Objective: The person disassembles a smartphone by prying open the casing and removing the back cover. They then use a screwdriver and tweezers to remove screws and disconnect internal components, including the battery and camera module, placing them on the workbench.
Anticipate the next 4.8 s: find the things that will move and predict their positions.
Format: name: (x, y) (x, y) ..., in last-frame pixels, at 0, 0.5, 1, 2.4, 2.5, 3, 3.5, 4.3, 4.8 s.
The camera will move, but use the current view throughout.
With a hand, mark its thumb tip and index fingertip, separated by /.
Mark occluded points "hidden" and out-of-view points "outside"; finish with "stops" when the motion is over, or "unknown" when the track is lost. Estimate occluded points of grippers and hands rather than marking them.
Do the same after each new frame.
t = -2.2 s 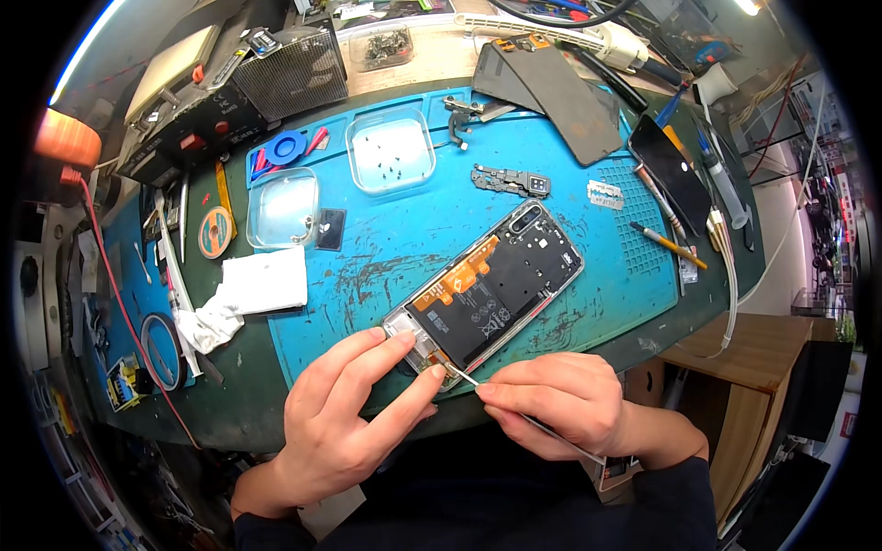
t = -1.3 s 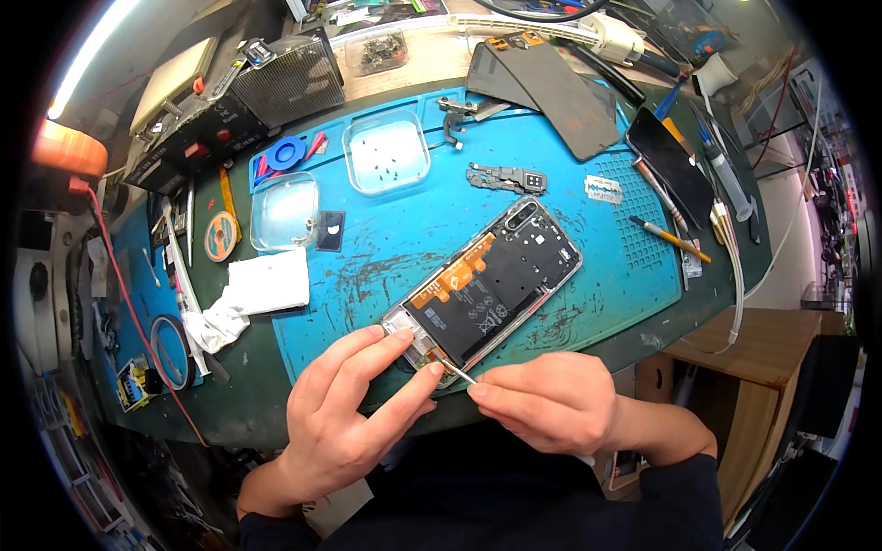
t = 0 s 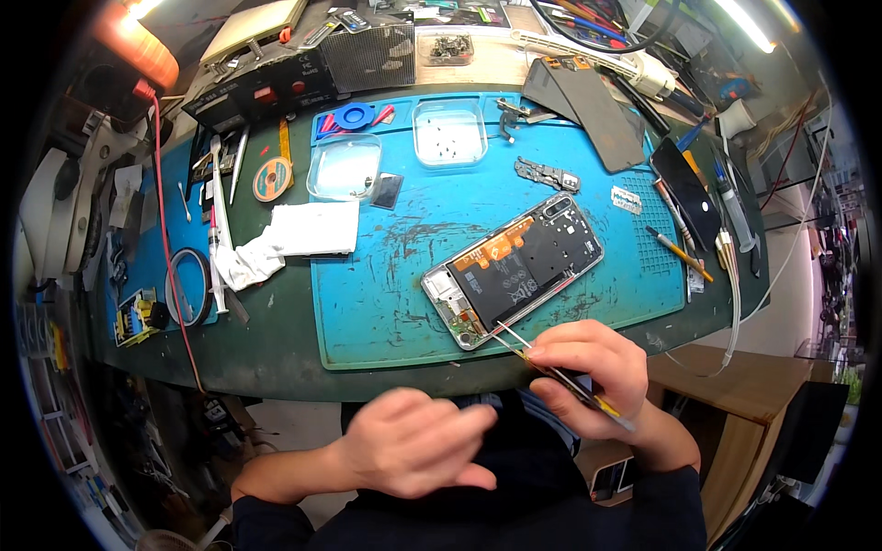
metal tweezers with yellow label: (562, 379) (553, 374) (555, 380) (546, 382) (546, 383) (546, 383) (546, 381) (534, 382) (533, 390)
left hand: (478, 449)/(489, 426) (448, 330)/(461, 308) (456, 320)/(487, 284) (447, 340)/(468, 318) (444, 343)/(470, 317) (442, 336)/(464, 321) (455, 313)/(473, 286) (446, 318)/(463, 303) (444, 320)/(464, 306)
right hand: (529, 379)/(529, 353) (520, 365)/(519, 343) (518, 373)/(523, 351) (510, 368)/(513, 353) (510, 368)/(513, 353) (510, 367)/(513, 353) (511, 369)/(515, 354) (503, 368)/(509, 350) (504, 376)/(506, 361)

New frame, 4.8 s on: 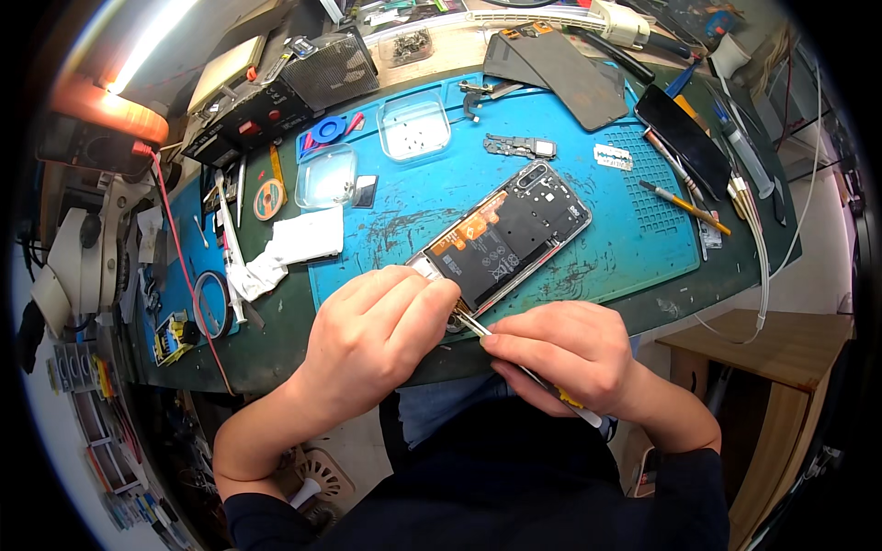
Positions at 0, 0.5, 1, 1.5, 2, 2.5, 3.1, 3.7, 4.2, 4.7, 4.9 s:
metal tweezers with yellow label: (529, 371) (478, 340) (470, 332) (468, 331) (472, 333) (483, 338) (615, 340) (510, 313) (495, 318) stops
left hand: (435, 306)/(446, 290) (434, 295)/(441, 267) (431, 311)/(448, 274) (437, 309)/(448, 278) (441, 314)/(467, 291) (446, 325)/(475, 300) (439, 343)/(445, 307) (480, 381)/(472, 331) (478, 376)/(472, 333) (431, 335)/(438, 298) (424, 318)/(437, 293)
right hand: (501, 358)/(494, 341) (495, 364)/(485, 344) (481, 370)/(474, 342) (466, 366)/(472, 340) (474, 365)/(477, 342) (479, 374)/(486, 347) (582, 336)/(583, 311) (544, 319)/(542, 309) (523, 326)/(518, 307) (531, 326)/(521, 306) (536, 329)/(525, 307)

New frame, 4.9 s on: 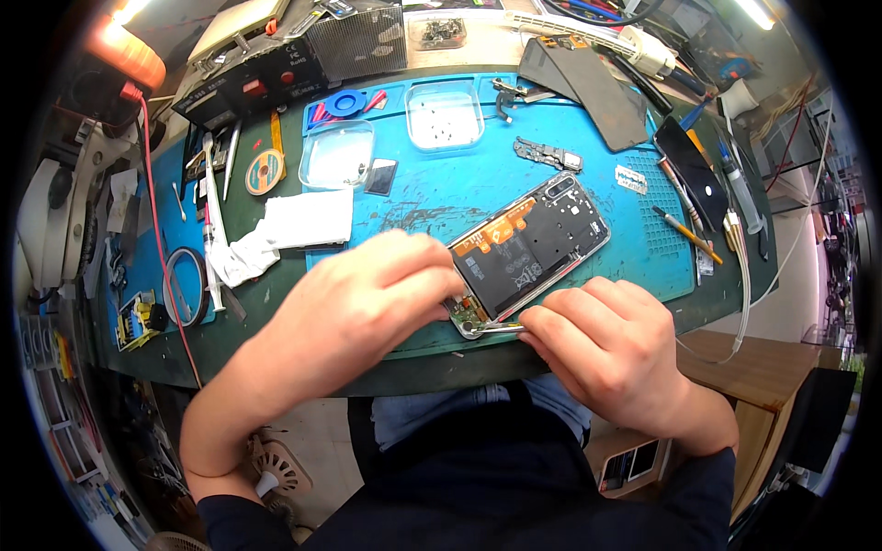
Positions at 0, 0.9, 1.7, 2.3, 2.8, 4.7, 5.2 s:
metal tweezers with yellow label: (513, 328) (534, 332) (591, 196) (486, 289) (484, 291) (526, 125) (502, 119)
left hand: (430, 321)/(450, 296) (432, 310)/(444, 293) (450, 337)/(453, 301) stops
right hand: (547, 340)/(540, 317) (546, 340)/(553, 326) (531, 281)/(512, 270) (529, 283)/(520, 277) (528, 283)/(509, 282) (522, 276)/(503, 263) (511, 267)/(491, 256)

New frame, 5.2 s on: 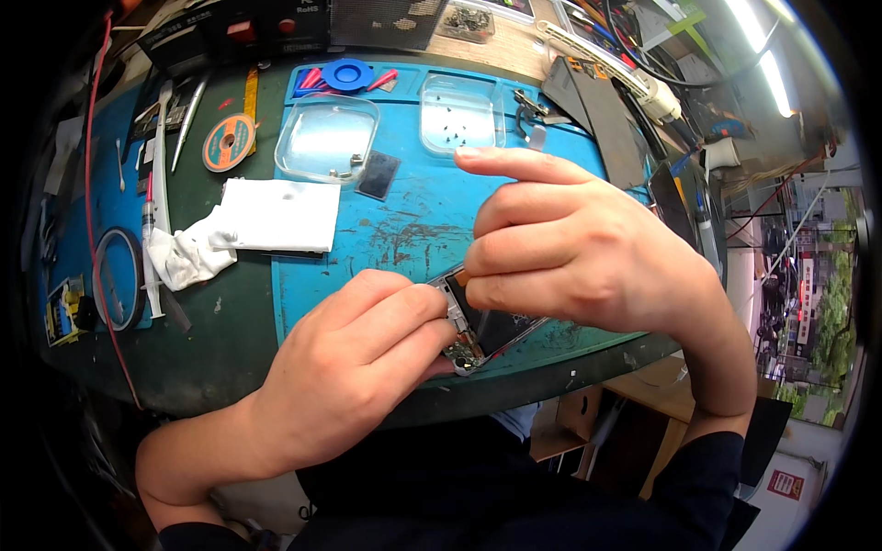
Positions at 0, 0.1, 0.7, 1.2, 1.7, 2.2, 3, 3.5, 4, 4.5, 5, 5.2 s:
metal tweezers with yellow label: (536, 141) (527, 136) (517, 133) (514, 132) (482, 315) (485, 308) (528, 364) (522, 357) stops
right hand: (513, 301)/(496, 287) (511, 297)/(491, 286) (504, 291)/(489, 282) (500, 288)/(491, 281) (506, 290)/(492, 290) (512, 281)/(491, 289) (548, 345)/(541, 340) (543, 345)/(535, 338) (545, 345)/(534, 337) (547, 342)/(535, 337) stops

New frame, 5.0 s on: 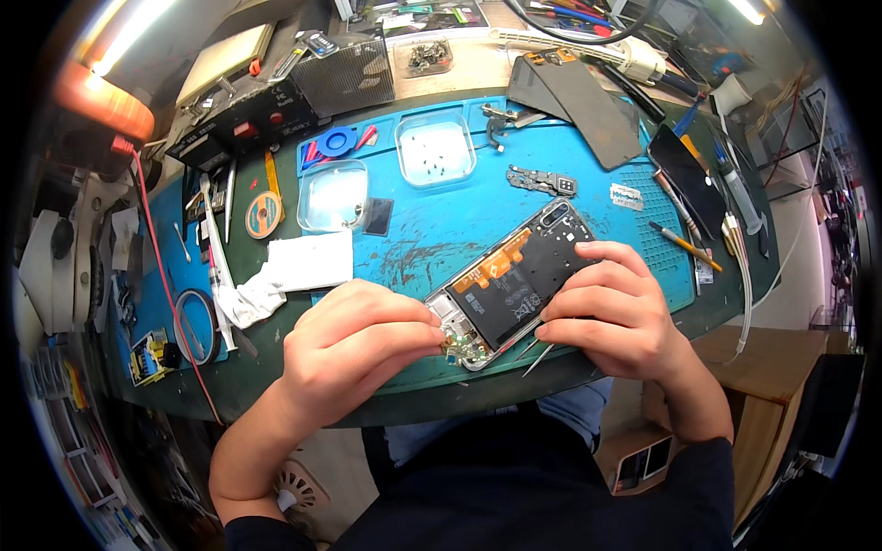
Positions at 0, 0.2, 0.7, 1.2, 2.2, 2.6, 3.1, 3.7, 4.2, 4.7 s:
metal tweezers with yellow label: (542, 349) (542, 348) (545, 343) (565, 356) (519, 378) (537, 323) (525, 300) (522, 303) (525, 312) (527, 317)
small green circuit board: (459, 346) (458, 341) (459, 313) (458, 322) (463, 343) (462, 330) (452, 320) stops
left hand: (433, 350)/(436, 331) (432, 346)/(433, 328) (431, 335)/(430, 306) (432, 333)/(431, 312) (440, 350)/(446, 329) (445, 351)/(447, 322) (435, 345)/(435, 321) (438, 342)/(435, 318) stops
right hand: (563, 331)/(548, 329) (563, 330)/(548, 329) (568, 325)/(552, 324) (559, 343)/(547, 316) (477, 352)/(476, 332) (475, 332)/(481, 346) (461, 314)/(477, 348) (465, 317)/(472, 337) (471, 320)/(474, 323) (476, 325)/(482, 331)

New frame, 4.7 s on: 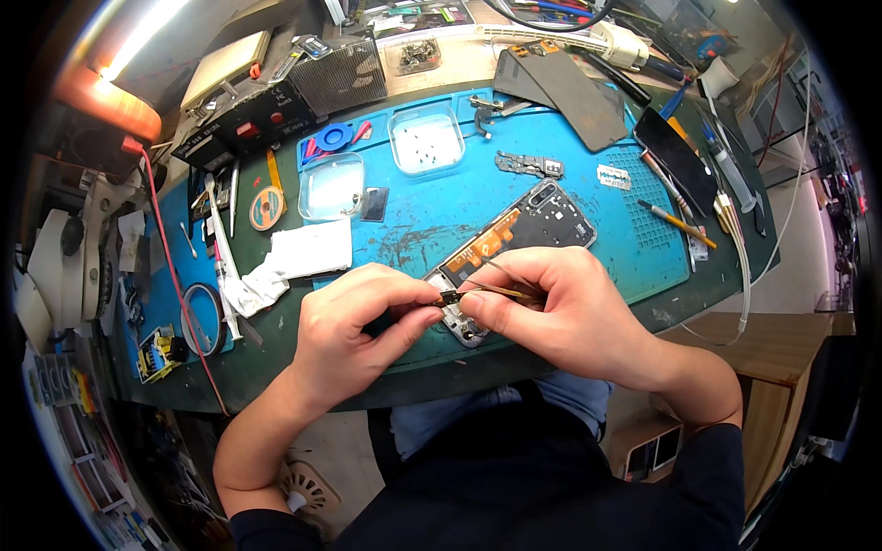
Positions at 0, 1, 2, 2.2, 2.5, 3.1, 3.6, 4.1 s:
metal tweezers with yellow label: (518, 293) (544, 410) (555, 265) (544, 244) (520, 211) (529, 182) (522, 184) (496, 220)
small green circuit board: (451, 298) (462, 363) (461, 266) (449, 254) (454, 219) (475, 203) (472, 200) hidden
left hand: (435, 316)/(433, 295) (455, 366)/(445, 346) (442, 286)/(450, 258) (439, 273)/(439, 245) (428, 233)/(432, 218) (414, 234)/(420, 216) (394, 212)/(396, 197) (421, 225)/(428, 212)
right hand: (468, 302)/(476, 309) (488, 370)/(481, 368) (478, 291)/(477, 272) (467, 269)/(471, 256) (471, 226)/(468, 208) (495, 190)/(495, 176) (497, 188)/(497, 176) (465, 226)/(452, 197)

